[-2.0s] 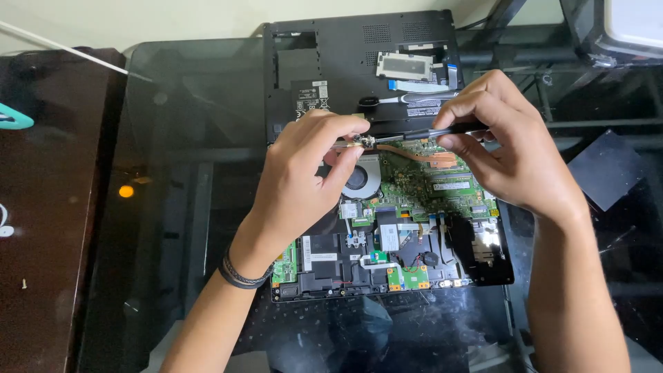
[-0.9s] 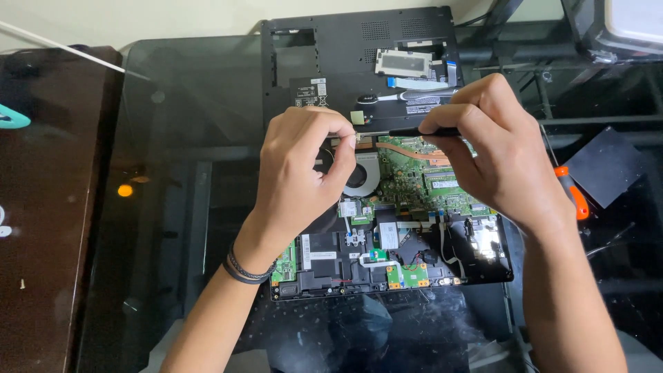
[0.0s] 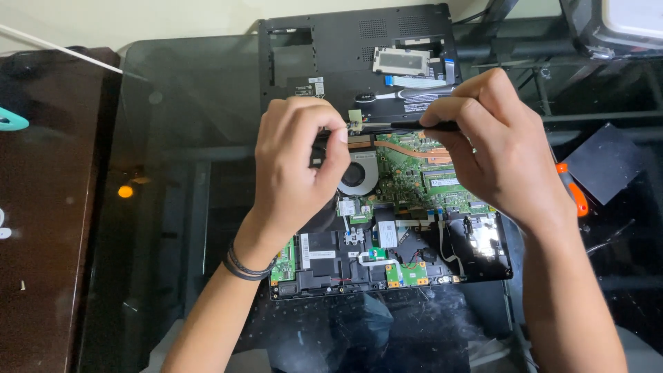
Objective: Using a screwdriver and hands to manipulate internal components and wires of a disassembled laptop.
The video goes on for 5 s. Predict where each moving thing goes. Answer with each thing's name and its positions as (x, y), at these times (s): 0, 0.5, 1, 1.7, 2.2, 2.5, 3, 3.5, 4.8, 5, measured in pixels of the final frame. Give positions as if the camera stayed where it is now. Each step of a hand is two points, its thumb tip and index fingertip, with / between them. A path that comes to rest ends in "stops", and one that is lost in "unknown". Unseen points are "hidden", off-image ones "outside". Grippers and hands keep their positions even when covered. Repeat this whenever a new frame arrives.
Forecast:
black screwdriver with blue cap: (430, 125) (468, 102) (464, 104) (467, 101) (466, 101) (499, 92) (541, 89) (576, 73) (495, 96) (464, 107)
metal laptop hinge bracket: (349, 126) (360, 98) (358, 101) (367, 107) (367, 106) (399, 96) (430, 94) (480, 102) (424, 136) (410, 144)
left hand: (335, 128)/(338, 135) (298, 106)/(307, 100) (302, 108)/(310, 103) (311, 111)/(315, 112) (318, 112)/(316, 108) (323, 116)/(309, 101) (335, 127)/(329, 101) (335, 159)/(329, 141) (329, 168)/(319, 151) (329, 169)/(319, 151)
right hand: (431, 122)/(431, 114) (466, 105)/(478, 94) (461, 107)/(471, 97) (476, 102)/(468, 96) (478, 96)/(467, 96) (512, 87)/(507, 89) (561, 83)/(546, 76) (585, 56)/(604, 54) (515, 70)/(517, 71) (475, 90)/(480, 88)

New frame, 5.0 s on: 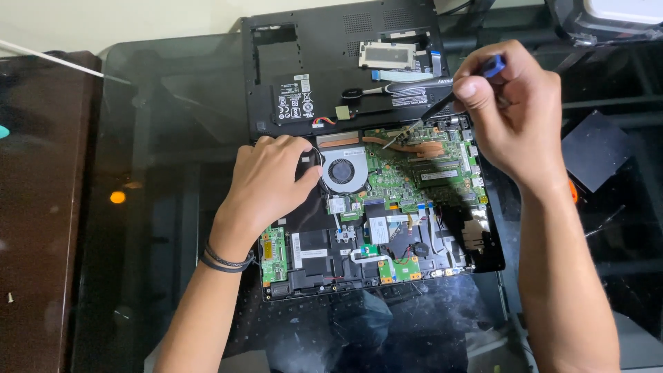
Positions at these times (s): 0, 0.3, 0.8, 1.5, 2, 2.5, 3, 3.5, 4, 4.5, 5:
black screwdriver with blue cap: (449, 99) (487, 98) (592, 69) (581, 86) (543, 101) (405, 144) (400, 151) (393, 153) (378, 150) (376, 141) (379, 138)
metal laptop hinge bracket: (397, 139) (429, 148) (504, 131) (505, 147) (478, 153) (372, 180) (368, 184) hidden hidden hidden hidden
left hand: (318, 166)/(308, 149) (318, 166)/(308, 151) (320, 168)/(308, 152) (320, 168)/(308, 151) (320, 168)/(308, 152) (319, 168)/(307, 153) (319, 169)/(307, 155) (389, 194)/(386, 179) (376, 167)/(368, 188) (371, 166)/(371, 179) (375, 170)/(378, 156)
right hand: (459, 82)/(464, 79) (496, 66)/(502, 74) (623, 36)/(612, 48) (606, 47)/(602, 52) (568, 64)/(557, 71) (412, 132)/(413, 126) (403, 142)/(406, 135) (373, 173)/(385, 157) (368, 159)/(376, 147) (357, 149)/(372, 143) (356, 150)/(383, 143)

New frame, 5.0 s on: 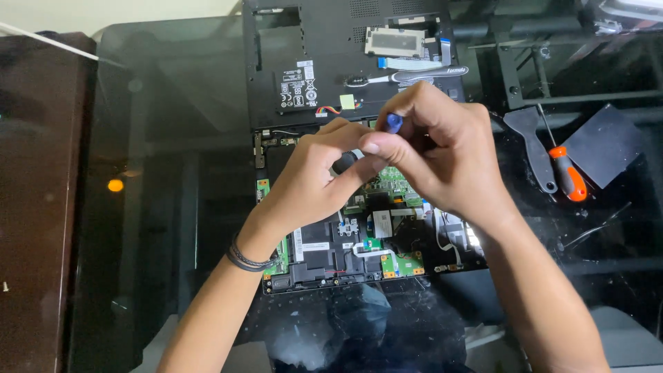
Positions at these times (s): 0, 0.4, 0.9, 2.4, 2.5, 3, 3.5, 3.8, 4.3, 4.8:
black screwdriver with blue cap: (387, 130) (397, 115) (385, 110) (371, 106) (377, 108) (372, 114) (450, 74) (445, 96) (442, 104) (444, 105)
metal laptop hinge bracket: hidden hidden hidden hidden hidden hidden (367, 139) (357, 135) stops
left hand: (381, 163)/(384, 148) (387, 156)/(393, 137) (379, 147)/(385, 148) (369, 139)/(378, 143) (371, 144)/(386, 141) (374, 144)/(363, 166) (361, 153)/(368, 127) (350, 138)/(352, 140) (345, 135)/(357, 126) (353, 140)/(356, 129)
right hand: (363, 141)/(392, 135) (384, 128)/(395, 119) (360, 130)/(388, 123) (369, 119)/(368, 108) (371, 121)/(353, 98) (360, 131)/(374, 123) (491, 51)/(490, 23) (472, 81)/(468, 74) (459, 82)/(465, 88) (445, 110)/(454, 98)

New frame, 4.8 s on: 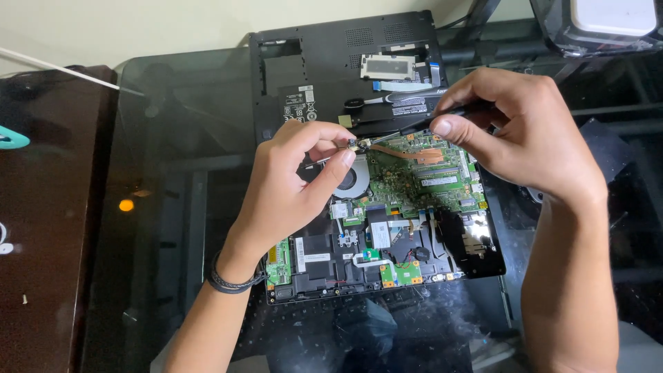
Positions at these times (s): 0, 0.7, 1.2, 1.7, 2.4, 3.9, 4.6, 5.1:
left hand: (348, 155)/(351, 145) (352, 161)/(354, 147) (354, 163)/(355, 151) (353, 165)/(356, 151) (352, 157)/(349, 161) (353, 161)/(350, 159) (355, 162)/(355, 158) (357, 164)/(356, 166)
right hand: (432, 126)/(441, 116) (444, 111)/(449, 112) (449, 108)/(453, 118) (455, 103)/(463, 137) (447, 117)/(450, 124) (443, 119)/(450, 120) (448, 113)/(450, 111) (449, 112)/(450, 110)

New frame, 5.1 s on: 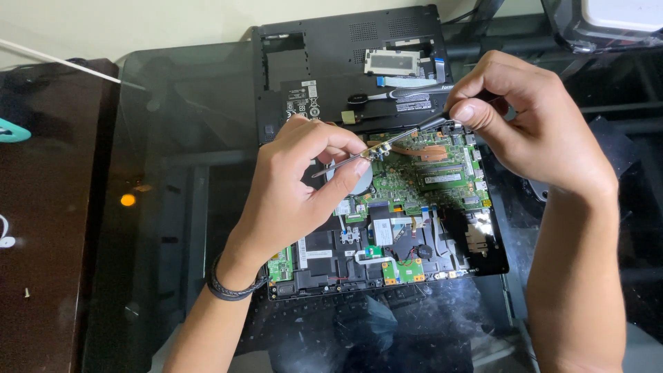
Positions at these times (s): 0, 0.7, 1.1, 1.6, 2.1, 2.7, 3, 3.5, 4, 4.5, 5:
metal laptop hinge bracket: (358, 155) (359, 155) (358, 154) (359, 155) (358, 157) (361, 146) (366, 144) (369, 145) (365, 144) (364, 145) (355, 136)
left hand: (360, 161)/(360, 162) (361, 161)/(361, 155) (360, 161)/(360, 158) (362, 160)/(359, 163) (364, 163)/(363, 166) (353, 153)/(356, 154) (353, 152)/(356, 155) (353, 149)/(358, 158) (351, 143)/(355, 159) (350, 150)/(351, 160) (338, 138)/(352, 151)
right hand: (455, 109)/(455, 107) (451, 111)/(456, 103) (451, 111)/(456, 106) (451, 109)/(456, 106) (453, 109)/(459, 110) (451, 116)/(457, 107) (454, 112)/(461, 107) (455, 113)/(464, 103) (458, 115)/(468, 102) (457, 110)/(463, 107) (448, 110)/(455, 115)

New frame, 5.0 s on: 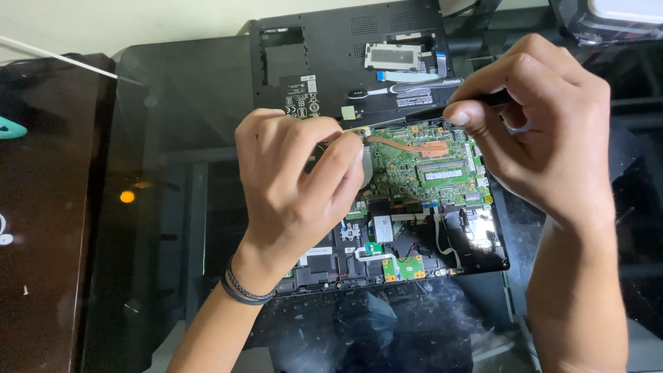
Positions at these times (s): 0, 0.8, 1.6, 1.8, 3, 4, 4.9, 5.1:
black screwdriver with blue cap: (443, 110) (452, 98) (470, 87) (470, 86) (470, 86) (528, 79) (552, 121) (540, 129)
metal laptop hinge bracket: (355, 132) (355, 120) (353, 102) (354, 101) (354, 96) (413, 103) (496, 171) (492, 177)
left hand: (337, 133)/(352, 147) (321, 124)/(325, 126) (298, 115)/(299, 109) (300, 116)/(300, 108) (301, 113)/(295, 102) (298, 117)/(291, 96) (344, 181)/(337, 164) (342, 185)/(329, 175)
right hand: (451, 105)/(457, 110) (452, 84)/(471, 95) (483, 73)/(496, 84) (486, 71)/(495, 85) (477, 72)/(491, 87) (534, 73)/(549, 63) (550, 102)/(565, 86) (534, 115)/(544, 105)

